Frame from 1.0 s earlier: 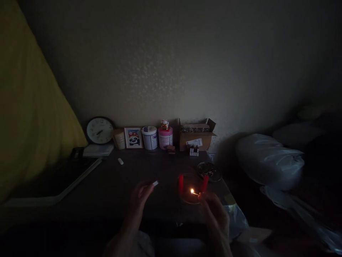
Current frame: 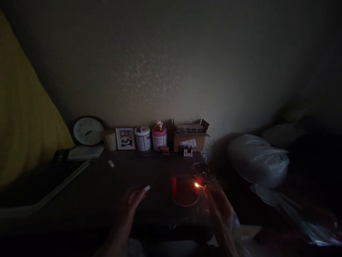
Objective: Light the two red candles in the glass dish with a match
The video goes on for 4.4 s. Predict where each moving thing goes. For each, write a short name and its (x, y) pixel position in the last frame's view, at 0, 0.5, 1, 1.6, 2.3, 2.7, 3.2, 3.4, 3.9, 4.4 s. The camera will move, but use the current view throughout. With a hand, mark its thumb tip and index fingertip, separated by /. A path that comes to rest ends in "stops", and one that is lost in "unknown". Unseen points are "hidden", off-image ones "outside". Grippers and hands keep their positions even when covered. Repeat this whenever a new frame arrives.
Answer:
wooden match: (201, 186) (204, 181) (204, 180) (204, 180) (204, 180) (203, 181) (191, 185) (186, 183) (182, 181) (202, 182)
right hand: (205, 190)/(206, 189) (207, 186)/(209, 185) (207, 183)/(208, 184) (207, 183)/(208, 184) (207, 184)/(209, 184) (205, 186)/(207, 186) (195, 190)/(196, 191) (189, 187)/(189, 189) (186, 182)/(187, 184) (205, 183)/(206, 184)

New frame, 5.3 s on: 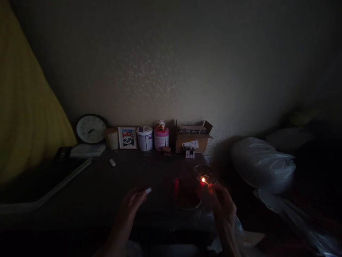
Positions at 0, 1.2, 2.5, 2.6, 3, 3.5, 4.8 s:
wooden match: (206, 183) (202, 183) (180, 182) (180, 182) (179, 181) (180, 180) hidden
right hand: (210, 188)/(210, 188) (206, 187)/(204, 190) (182, 184)/(181, 187) (182, 184)/(181, 187) (183, 183)/(181, 186) (184, 183)/(183, 185) (218, 177)/(216, 176)

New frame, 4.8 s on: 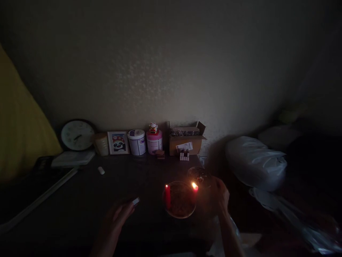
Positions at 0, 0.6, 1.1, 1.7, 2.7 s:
small matchbox: (135, 201) (147, 219) (154, 233) stops
left hand: (132, 201)/(135, 199) (145, 217)/(143, 214) (151, 237)/(151, 219) stops
right hand: (212, 179)/(210, 178) (182, 230)/(178, 246) (158, 244)/(157, 234) (156, 245)/(154, 238) (153, 245)/(153, 239)

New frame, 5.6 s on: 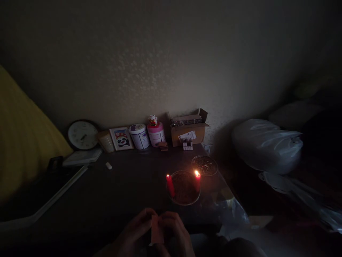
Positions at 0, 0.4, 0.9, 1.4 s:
right hand: (156, 246)/(158, 226) (156, 244)/(158, 228) (154, 242)/(157, 227) (155, 238)/(157, 227)

